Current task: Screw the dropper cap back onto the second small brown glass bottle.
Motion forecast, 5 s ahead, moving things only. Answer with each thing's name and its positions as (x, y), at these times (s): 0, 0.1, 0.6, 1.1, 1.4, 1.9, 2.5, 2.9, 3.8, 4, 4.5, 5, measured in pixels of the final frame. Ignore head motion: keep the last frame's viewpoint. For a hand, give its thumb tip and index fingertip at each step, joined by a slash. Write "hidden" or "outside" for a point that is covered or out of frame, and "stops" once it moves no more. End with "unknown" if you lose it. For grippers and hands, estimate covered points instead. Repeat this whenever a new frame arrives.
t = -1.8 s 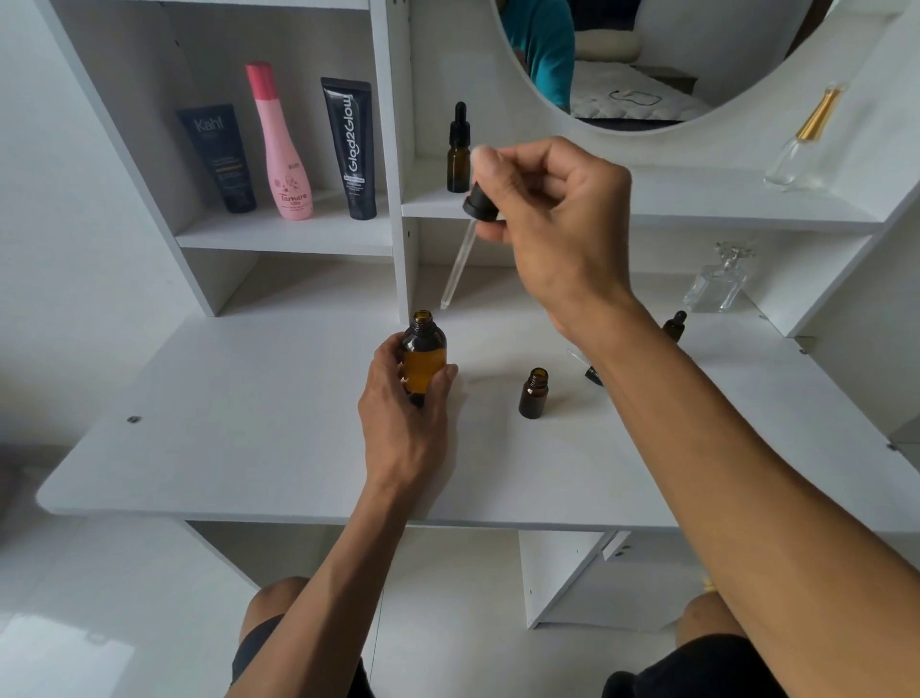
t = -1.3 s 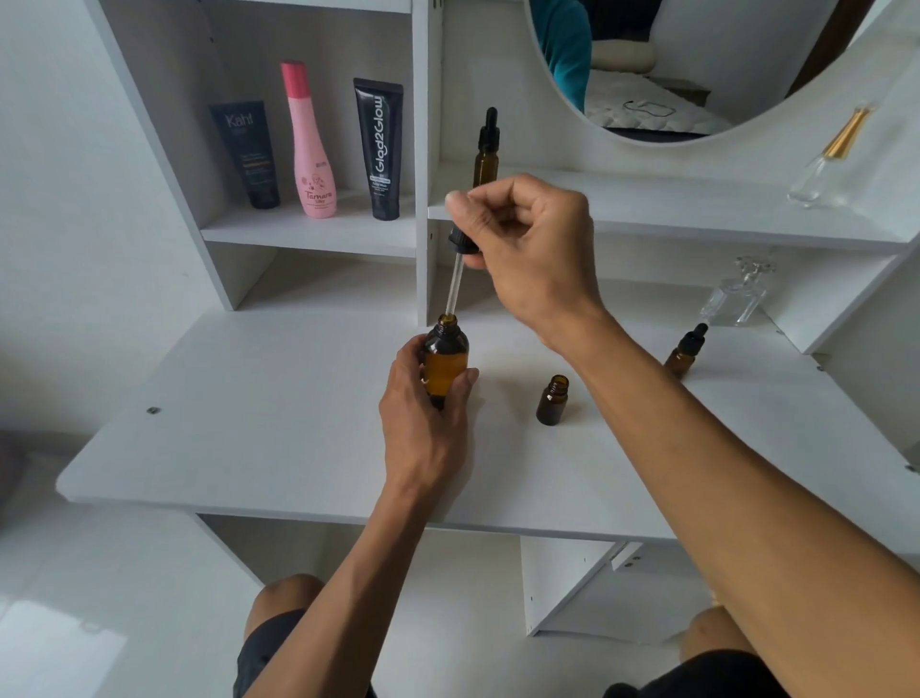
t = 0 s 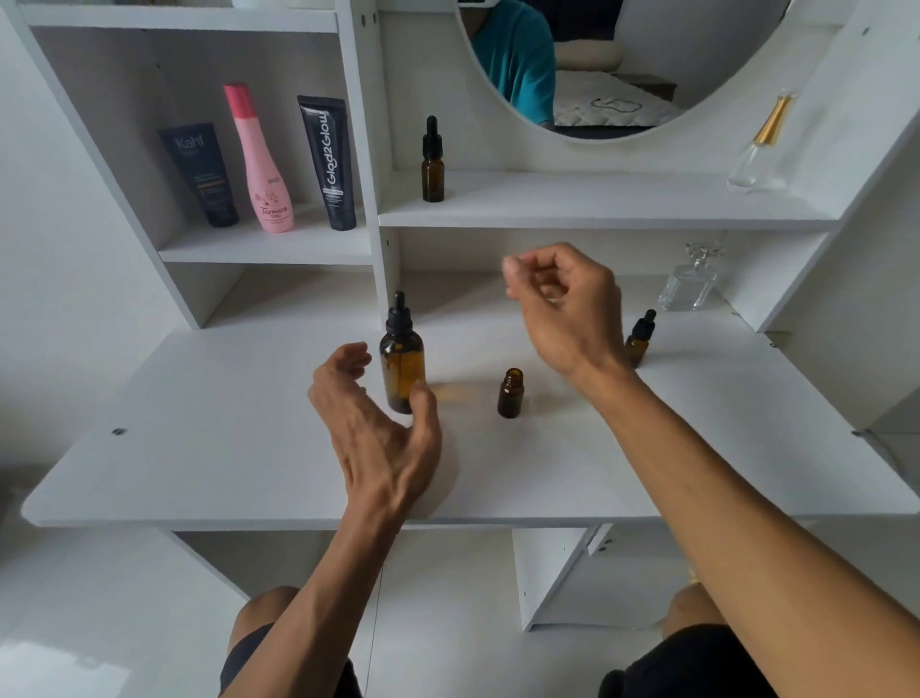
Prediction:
small brown glass bottle: (510, 394) (510, 394) (510, 393) (513, 391) (514, 392) (514, 392) (509, 400) (510, 400) (508, 398) (509, 398) (522, 387) (528, 234)
small black dropper cap: (572, 374) (572, 374) (583, 372) (572, 346) (568, 357) (522, 357) (520, 372) (520, 374) (518, 371) (518, 372) (533, 355) (542, 185)
left hand: (416, 386)/(360, 349) (455, 386)/(410, 353) (529, 399)/(502, 370) (529, 399)/(513, 384) (526, 400)/(512, 388) (530, 401)/(515, 399) (524, 396)/(515, 402) (525, 396)/(517, 399) (524, 397)/(515, 401) (524, 397)/(513, 399) (531, 406)/(497, 375) (534, 380)/(498, 342)
right hand: (510, 258)/(516, 267) (551, 283)/(555, 288) (559, 377)/(579, 354) (557, 353)/(558, 337) (551, 365)/(545, 350) (512, 363)/(505, 338) (505, 383)/(505, 345) (510, 384)/(503, 344) (511, 379)/(508, 351) (508, 382)/(509, 354) (517, 369)/(523, 351) (526, 194)/(534, 185)

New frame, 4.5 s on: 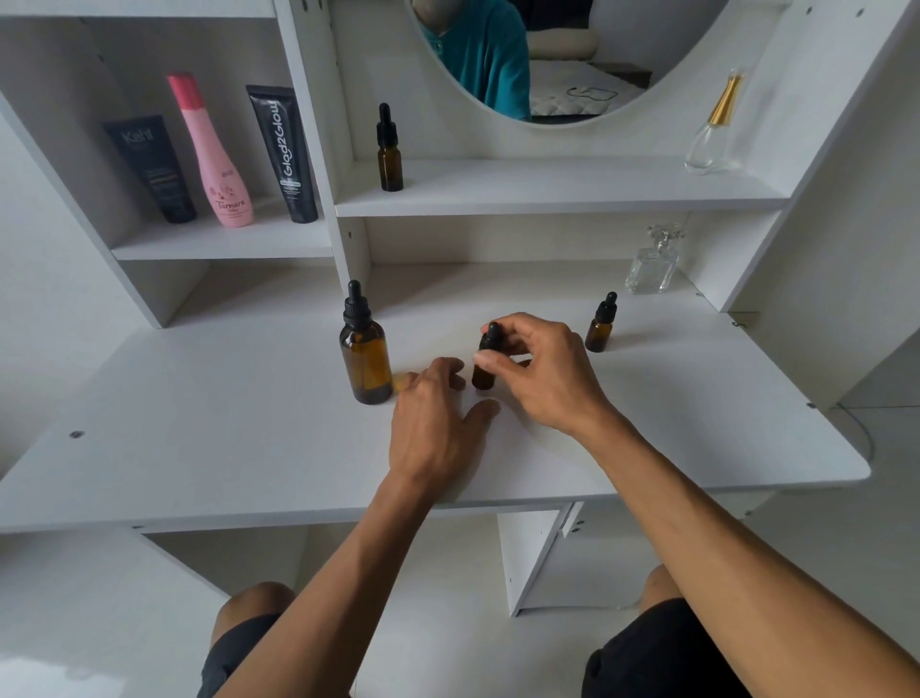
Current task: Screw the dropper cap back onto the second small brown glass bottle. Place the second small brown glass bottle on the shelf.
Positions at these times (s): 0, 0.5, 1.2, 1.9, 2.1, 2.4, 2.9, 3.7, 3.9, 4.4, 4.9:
small brown glass bottle: (484, 373) (481, 219) (443, 171) stops
small black dropper cap: (492, 340) (490, 169) (445, 122) stops
small brown glass bottle: (598, 335) hidden hidden hidden hidden hidden (601, 331) (516, 359) (486, 370) (473, 379) (470, 377)
small black dropper cap: (607, 308) hidden hidden hidden hidden hidden (609, 306) (528, 326) (490, 338) (477, 350) (473, 345)
left hand: (494, 391)/(461, 362) (498, 366)/(464, 330) (498, 365)/(463, 329) (497, 364)/(462, 329) (496, 365)/(462, 329) (495, 366)/(461, 333) (495, 369)/(463, 336) (496, 386)/(466, 343) (498, 382)/(473, 352) (479, 377)/(478, 367) (486, 370)/(476, 377)
right hand: (477, 355)/(484, 337) (476, 179)/(485, 170) (432, 135)/(441, 127) (421, 146)/(457, 109) (470, 163)/(493, 130) (551, 292)/(556, 273) (581, 330)/(617, 305) (513, 347)/(523, 328) (478, 358)/(488, 337) (465, 371)/(473, 349) (456, 351)/(469, 340)

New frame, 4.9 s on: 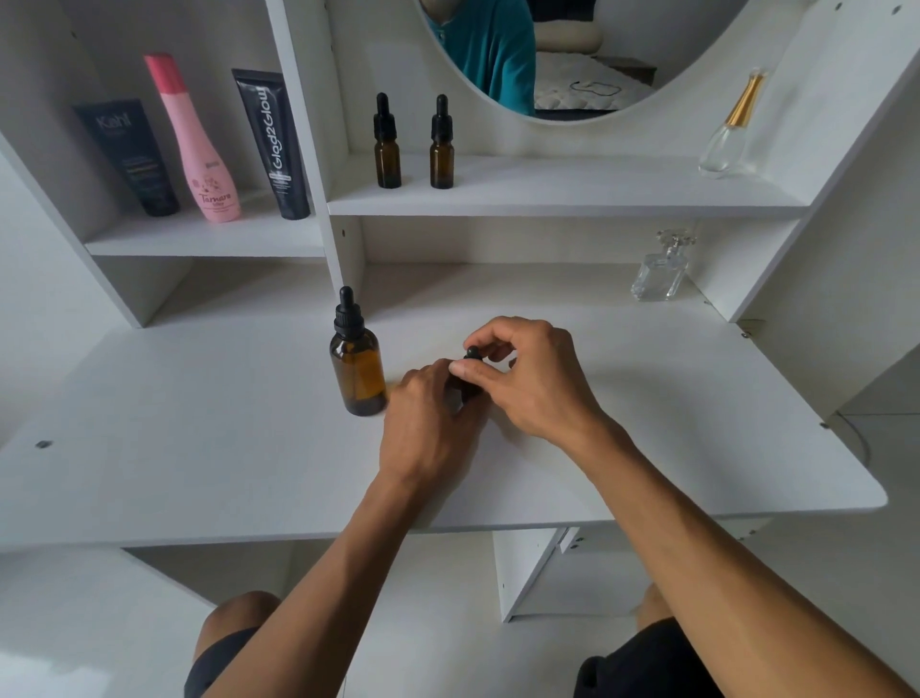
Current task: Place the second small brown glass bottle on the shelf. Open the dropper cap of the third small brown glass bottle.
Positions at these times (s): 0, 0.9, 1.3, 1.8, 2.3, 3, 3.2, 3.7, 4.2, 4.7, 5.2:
small black dropper cap: (473, 358) (471, 356) (471, 358) (472, 357) (470, 356) (549, 332) (538, 358) (539, 362) (533, 367) (524, 375) (524, 375)
left hand: (485, 383)/(475, 390) (482, 384)/(474, 397) (483, 382)/(473, 395) (485, 381)/(475, 392) (478, 382)/(471, 384) (484, 388)/(467, 373) (481, 387)/(465, 372) (480, 389)/(462, 375) (484, 390)/(463, 371) (472, 419)/(437, 385) (386, 374)/(314, 340)
right hand: (454, 363)/(468, 351) (462, 363)/(459, 336) (455, 367)/(463, 336) (456, 366)/(460, 335) (462, 371)/(459, 337) (532, 340)/(538, 320) (524, 358)/(533, 346) (518, 366)/(530, 347) (511, 372)/(533, 341) (504, 385)/(535, 333) (426, 317)/(438, 284)

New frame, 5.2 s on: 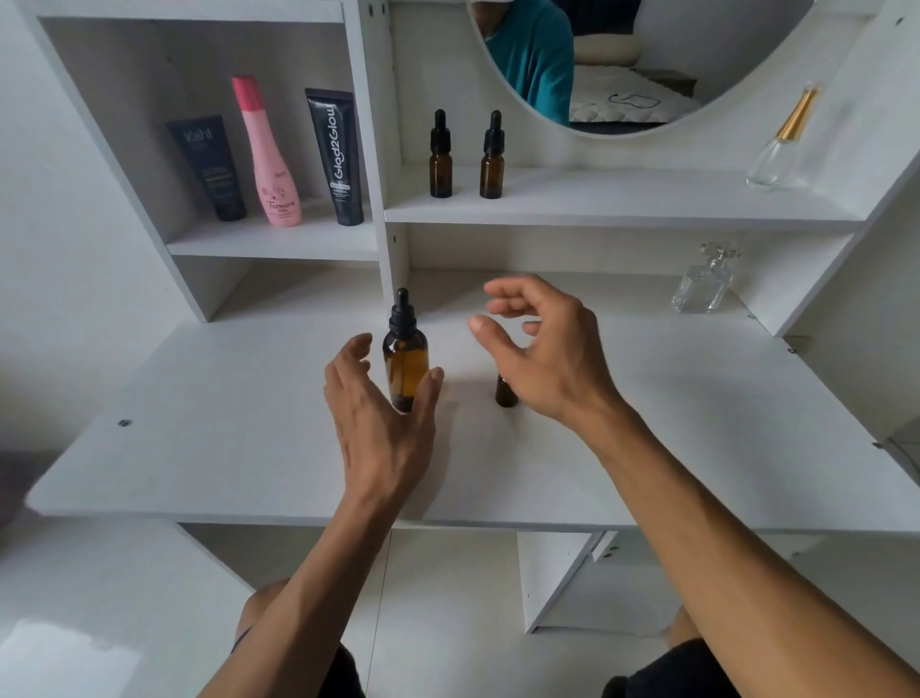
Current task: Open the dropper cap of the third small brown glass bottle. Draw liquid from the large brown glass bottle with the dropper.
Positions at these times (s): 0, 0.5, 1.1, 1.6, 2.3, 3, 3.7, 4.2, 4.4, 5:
large black dropper cap with long glass pipette: (402, 314) (401, 307) (412, 259) (402, 239) (402, 277) (456, 204) (549, 268) (537, 279) (535, 283) (530, 285)
left hand: (434, 372)/(368, 337) (427, 362)/(398, 334) stops
right hand: (476, 318)/(487, 287) (382, 316)/(394, 297) (397, 265)/(400, 250) (397, 206)/(391, 210) (396, 245)/(390, 262) (462, 162)/(451, 169) (554, 233)/(542, 243) (540, 245)/(528, 254) (539, 249)/(527, 261) (533, 253)/(521, 265)

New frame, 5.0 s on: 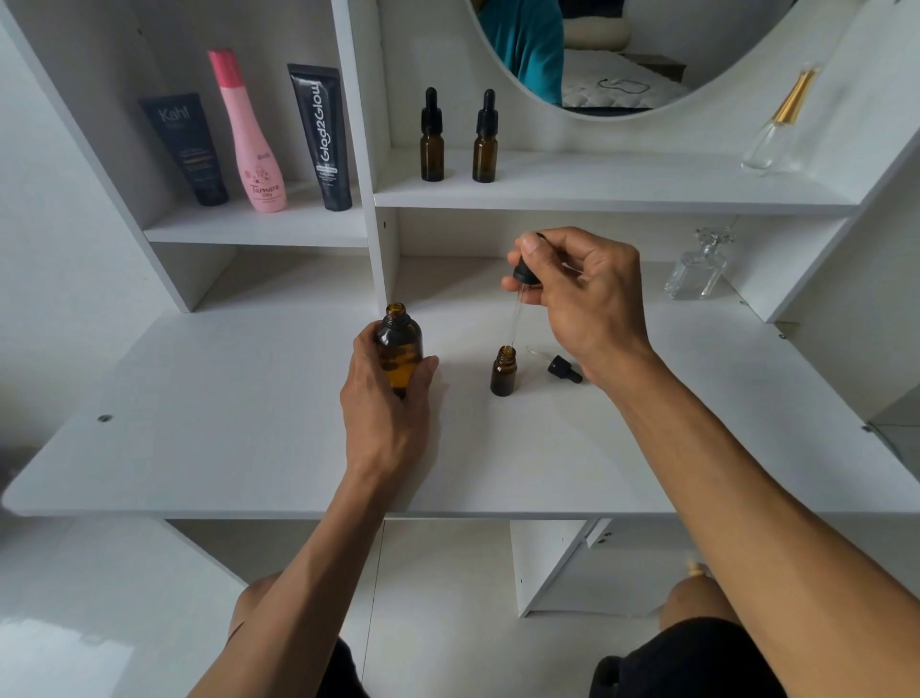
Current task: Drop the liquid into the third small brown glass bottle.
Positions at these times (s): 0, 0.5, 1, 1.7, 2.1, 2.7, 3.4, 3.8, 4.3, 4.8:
large black dropper cap with long glass pipette: (526, 272) (527, 267) (459, 209) (399, 211) (397, 223) (394, 260) (430, 193) (518, 228) (545, 258) (534, 270)
right hand: (530, 238)/(517, 252) (532, 230)/(518, 247) (450, 165)/(453, 170) (382, 167)/(392, 178) (381, 182)/(390, 198) (377, 226)/(385, 237) (424, 149)/(429, 163) (517, 187)/(517, 200) (542, 220)/(543, 230) (528, 233)/(531, 243)

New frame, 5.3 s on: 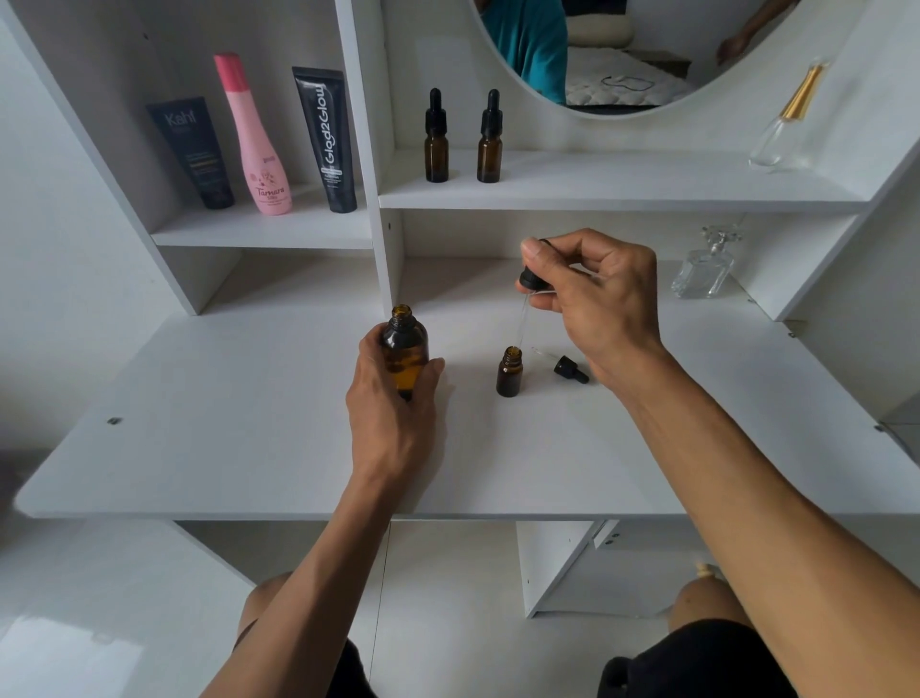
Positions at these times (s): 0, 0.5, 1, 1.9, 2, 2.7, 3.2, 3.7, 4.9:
large black dropper cap with long glass pipette: (535, 279) (528, 285) (521, 232) (404, 207) (405, 208) (402, 236) (400, 269) (399, 263) (556, 253)
right hand: (529, 243)/(531, 259) (522, 252)/(522, 267) (523, 191)/(516, 201) (397, 162)/(394, 176) (396, 162)/(393, 178) (394, 197)/(392, 215) (392, 235)/(393, 249) (389, 231)/(392, 236) (561, 213)/(555, 226)

